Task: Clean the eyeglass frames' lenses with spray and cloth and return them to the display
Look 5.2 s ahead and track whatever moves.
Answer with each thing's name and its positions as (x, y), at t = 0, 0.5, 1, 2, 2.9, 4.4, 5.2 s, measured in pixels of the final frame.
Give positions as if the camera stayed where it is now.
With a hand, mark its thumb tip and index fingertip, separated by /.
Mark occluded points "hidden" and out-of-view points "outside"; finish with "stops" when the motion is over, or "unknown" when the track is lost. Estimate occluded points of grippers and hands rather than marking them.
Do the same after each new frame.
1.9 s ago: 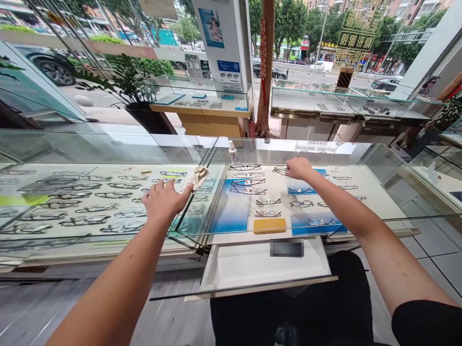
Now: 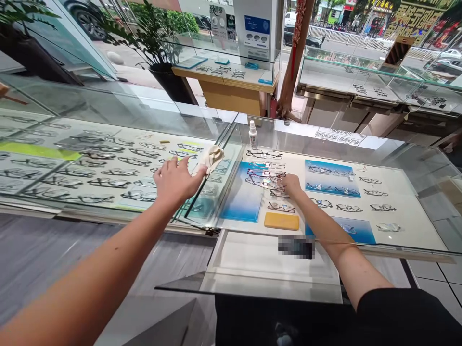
thin dark-framed eyeglasses: (273, 179) (281, 170) stops
left hand: (203, 165)/(186, 157) (203, 163)/(183, 158) (203, 163)/(184, 157) (204, 164)/(185, 157) (204, 164)/(185, 157) (198, 163)/(189, 160) (173, 167)/(160, 165)
right hand: (277, 185)/(280, 180) (290, 171)/(287, 170) (289, 169)/(286, 170) (287, 179)/(286, 179) (275, 179)/(280, 175) (263, 201)/(261, 197) (265, 186)/(267, 184)

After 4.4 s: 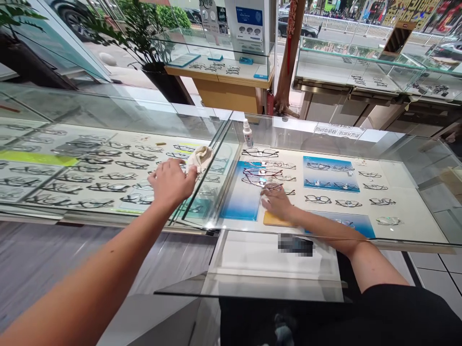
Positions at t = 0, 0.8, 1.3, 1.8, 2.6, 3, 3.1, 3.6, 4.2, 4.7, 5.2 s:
purple and red eyeglasses: (261, 176) (261, 176) (255, 174) (230, 261) (235, 198) (233, 209) (233, 208) (233, 206) (234, 203) (239, 206) (239, 206)
left hand: (194, 164)/(184, 161) (168, 170)/(156, 168) (166, 170)/(153, 172) (165, 170)/(155, 174) stops
right hand: (262, 199)/(260, 195) (262, 185)/(263, 183) (265, 174)/(265, 176) (250, 255)/(248, 263) (240, 199)/(242, 201) (237, 209)/(239, 208) (238, 209)/(239, 209) (236, 210)/(240, 207) (237, 206)/(239, 201) (246, 256)/(248, 255) (268, 189)/(271, 193)

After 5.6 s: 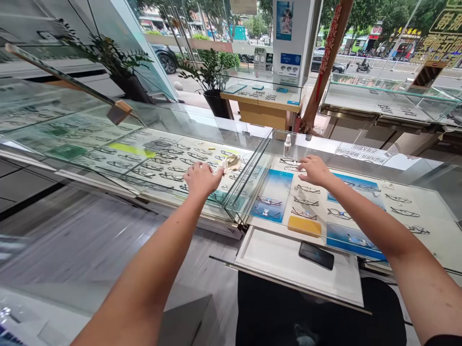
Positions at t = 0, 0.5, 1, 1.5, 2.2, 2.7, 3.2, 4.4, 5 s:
black-framed eyeglasses: (292, 163) (290, 165) (288, 166) (274, 197) (269, 232) (276, 189) (270, 185) (272, 184) (273, 182)
right hand: (299, 174)/(299, 173) (298, 166)/(297, 170) (293, 169)/(294, 173) (285, 201)/(288, 206) (273, 231)/(274, 234) (278, 192)/(277, 196) (272, 185)/(271, 188) (274, 185)/(275, 186) (275, 183)/(274, 185)

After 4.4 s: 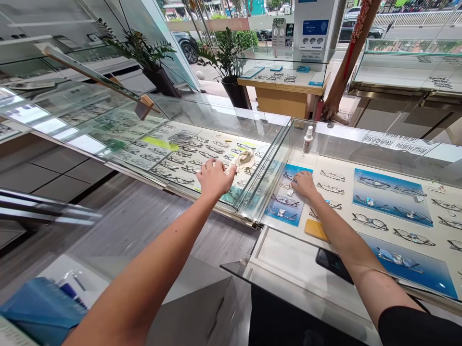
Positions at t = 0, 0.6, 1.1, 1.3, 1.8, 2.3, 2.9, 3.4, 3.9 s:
white drawer with phone: (314, 279) (314, 279) (314, 279) (314, 279) (314, 279) (319, 272) (324, 269) hidden hidden
glass display case door: (346, 290) (346, 290) (346, 290) (346, 290) (364, 290) (373, 273) (372, 261) (370, 262) (366, 250)

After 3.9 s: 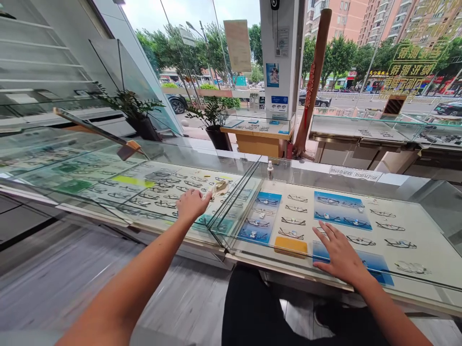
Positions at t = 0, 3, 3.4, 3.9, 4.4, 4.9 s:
empty white drawer: hidden (185, 248) (185, 248) (188, 249) (170, 258) (144, 268)
glass display case door: hidden (138, 228) (138, 228) (138, 228) (138, 228) (87, 277)
left hand: (209, 192)/(203, 198) (233, 258)/(233, 265) (210, 238)/(213, 243) (210, 237)/(210, 247) (168, 276)/(161, 277) (149, 284)/(149, 295)
right hand: (315, 260)/(310, 228) (325, 246)/(331, 224) (324, 243)/(333, 224) (324, 243)/(333, 221) stops

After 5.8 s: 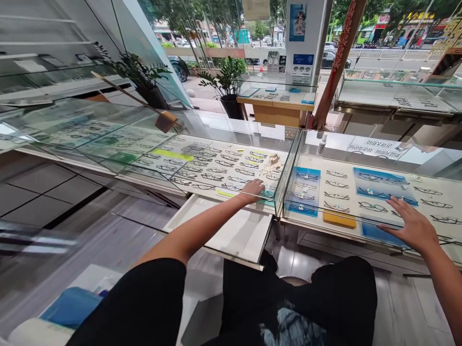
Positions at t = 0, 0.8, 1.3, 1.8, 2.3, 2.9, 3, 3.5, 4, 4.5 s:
dark wire-rimmed eyeglasses: (266, 196) (267, 192) (266, 193) (263, 202) (255, 226) (296, 200) (304, 193) stops
left hand: (261, 197)/(263, 192) (265, 195)/(267, 192) (263, 191)/(268, 191) (255, 197)/(263, 195) (248, 220)/(255, 219) (284, 194)/(289, 191) (294, 188)/(295, 187) (303, 186)/(301, 185) (301, 188)/(302, 184) (298, 190)/(302, 185)

